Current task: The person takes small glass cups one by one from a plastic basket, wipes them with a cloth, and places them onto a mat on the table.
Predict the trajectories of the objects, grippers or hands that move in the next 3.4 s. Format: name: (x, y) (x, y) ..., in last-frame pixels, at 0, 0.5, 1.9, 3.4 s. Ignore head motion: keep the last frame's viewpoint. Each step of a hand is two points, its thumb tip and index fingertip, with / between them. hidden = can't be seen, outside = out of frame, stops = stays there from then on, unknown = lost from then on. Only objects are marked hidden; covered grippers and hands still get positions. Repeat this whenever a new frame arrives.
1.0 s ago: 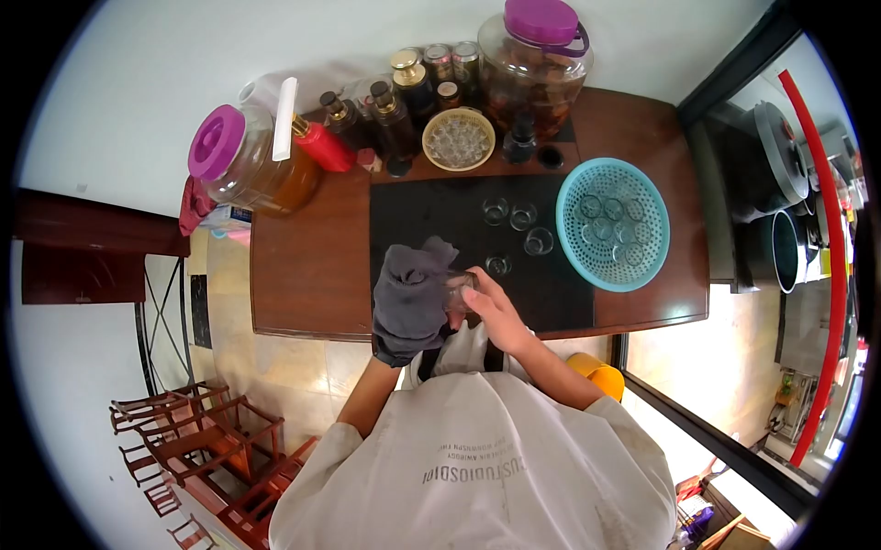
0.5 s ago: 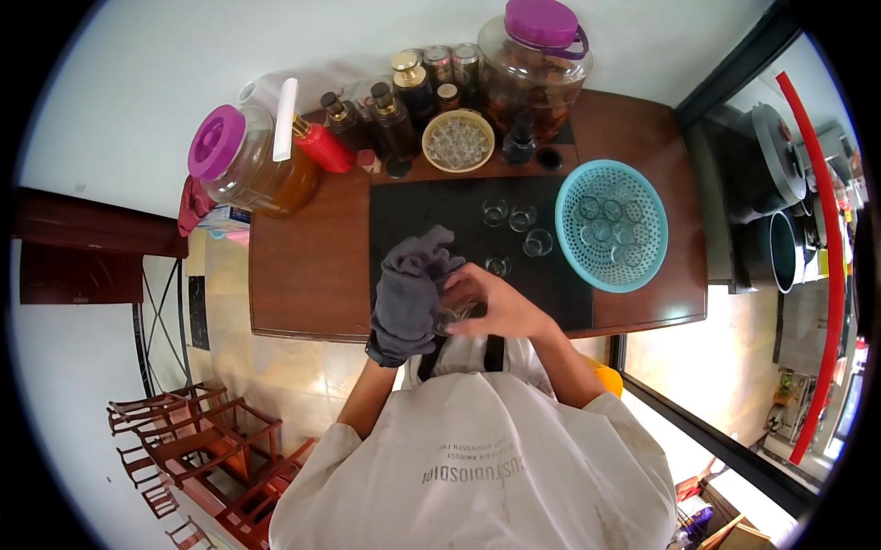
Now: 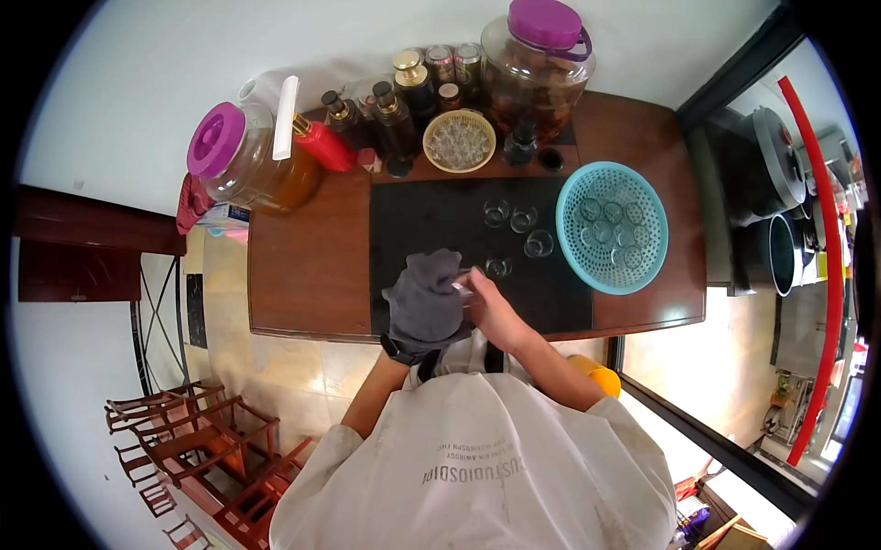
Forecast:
small clear glass cup: (461, 290) (459, 296) (530, 277) (524, 278)
dark gray cloth: (424, 302) (411, 301) (404, 307) (417, 302)
left hand: (468, 294)/(457, 264) (463, 301)/(450, 265) (432, 288)/(438, 267) (449, 297)/(453, 269)
right hand: (465, 276)/(450, 281) (452, 313)/(457, 271) (531, 295)/(544, 264) (523, 290)/(532, 261)

